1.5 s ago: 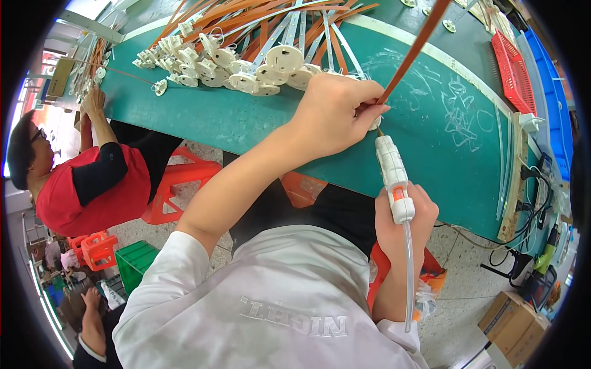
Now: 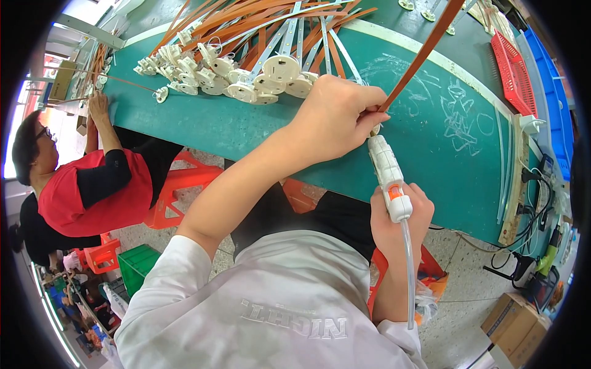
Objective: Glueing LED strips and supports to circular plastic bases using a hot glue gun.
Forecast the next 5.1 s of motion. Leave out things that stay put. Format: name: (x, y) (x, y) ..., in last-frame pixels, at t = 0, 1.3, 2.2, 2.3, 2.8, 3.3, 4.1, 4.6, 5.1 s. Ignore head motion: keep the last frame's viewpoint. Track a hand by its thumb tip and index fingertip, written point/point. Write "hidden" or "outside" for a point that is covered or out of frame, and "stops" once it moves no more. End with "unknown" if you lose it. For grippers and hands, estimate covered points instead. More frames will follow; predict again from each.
white hot glue gun: (390, 177) (393, 175) (395, 175) (395, 175) (404, 172) (405, 172) (405, 171) (407, 171) (412, 171)
orange strip on round white base: (417, 61) (419, 60) (419, 57) (420, 57) (426, 51) (427, 52) (433, 50) (435, 50) (433, 61)
right hand: (381, 190)/(387, 194) (384, 189)/(391, 195) (386, 189)/(391, 197) (386, 188)/(392, 197) (388, 188)/(391, 192) (388, 188)/(398, 192) (389, 189)/(395, 191) (389, 189)/(398, 191) (395, 194)/(395, 193)

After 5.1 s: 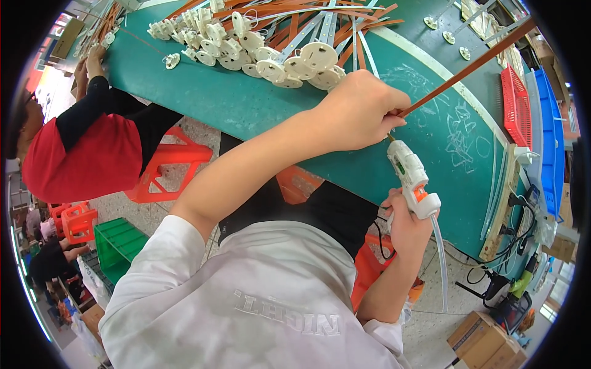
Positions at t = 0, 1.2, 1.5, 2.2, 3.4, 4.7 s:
white hot glue gun: (412, 177) (421, 194) (462, 206) (455, 180) (452, 183) (491, 213)
orange strip on round white base: (452, 81) (422, 46) (438, 42) outside outside outside
left hand: (397, 122)/(398, 115) (413, 104)/(410, 98) (437, 102)/(428, 95) outside (417, 2)/outside unknown
right hand: (393, 197)/(393, 196) (406, 204)/(405, 208) (442, 207)/(439, 206) (449, 185)/(455, 187) (439, 188)/(450, 189) (490, 229)/(474, 201)

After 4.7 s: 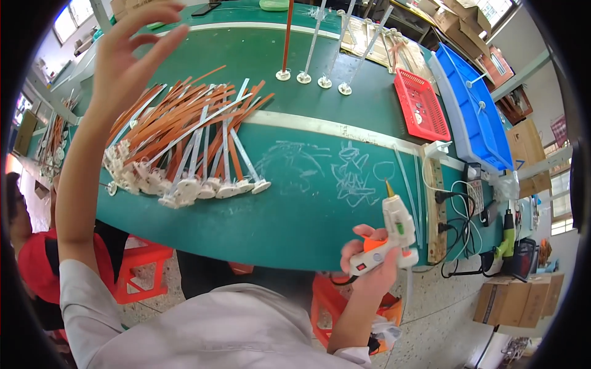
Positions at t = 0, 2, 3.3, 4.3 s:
white hot glue gun: (394, 235) (316, 213) (336, 211) (293, 268)
orange strip on round white base: hidden hidden (118, 208) (200, 189)
left hand: (181, 38)/(180, 20) (362, 275)/(366, 262) (178, 228)/(173, 220) (264, 229)/(268, 225)
right hand: (398, 249)/(372, 233) (299, 239)/(298, 219) (315, 237)/(316, 218) (286, 281)/(285, 272)

